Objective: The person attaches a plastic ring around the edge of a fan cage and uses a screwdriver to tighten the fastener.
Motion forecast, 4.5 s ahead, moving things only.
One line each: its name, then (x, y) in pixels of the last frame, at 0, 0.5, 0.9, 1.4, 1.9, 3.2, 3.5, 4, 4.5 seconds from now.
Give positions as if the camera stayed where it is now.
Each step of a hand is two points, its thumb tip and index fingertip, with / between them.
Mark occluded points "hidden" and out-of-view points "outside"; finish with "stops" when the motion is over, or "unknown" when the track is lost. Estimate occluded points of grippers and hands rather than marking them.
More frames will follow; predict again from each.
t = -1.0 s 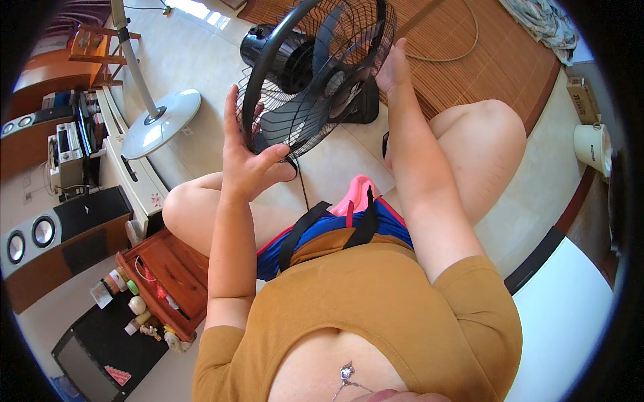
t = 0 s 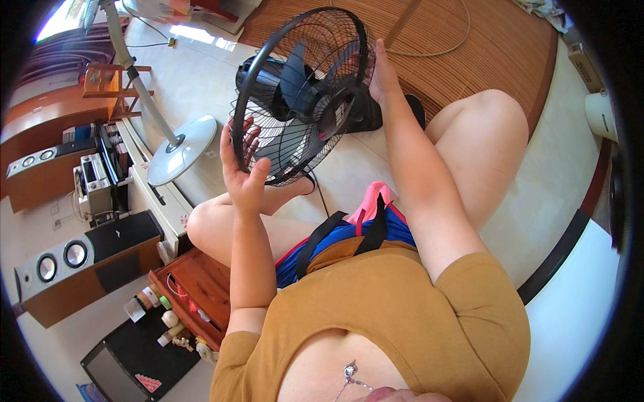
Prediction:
black table fan with wire cage and plastic rim: (302, 95) (304, 92) (309, 90) (338, 91) (286, 115) (295, 114) (295, 108) (280, 103) (296, 96)
left hand: (268, 160)/(229, 121) (272, 149)/(233, 112) (272, 128)/(241, 103) (220, 137)/(227, 122) (238, 143)/(249, 130) (310, 179)/(275, 126) (331, 180)/(270, 127) (308, 161)/(253, 125) (304, 174)/(244, 137)
right hand: (381, 39)/(357, 43) (385, 36)/(365, 39) (378, 26)/(360, 33) (414, 16)/(390, 16) outside (331, 35)/outside (326, 40)/outside (296, 27)/(284, 13) outside

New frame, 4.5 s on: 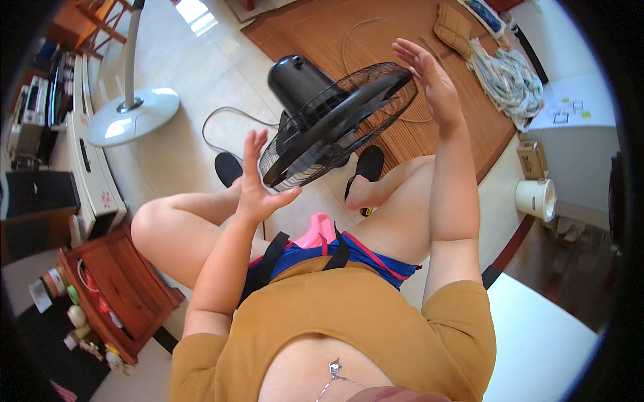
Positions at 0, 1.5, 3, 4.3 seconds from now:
black table fan with wire cage and plastic rim: (332, 119) (344, 129) (340, 121) (310, 107)
left hand: (297, 190)/(251, 131) (312, 188)/(304, 153) (300, 180)/(275, 123) (275, 128)/(257, 79)
right hand: (430, 54)/(403, 42) (395, 90)/(402, 102) (413, 60)/(399, 79) (381, 95)/(369, 96)

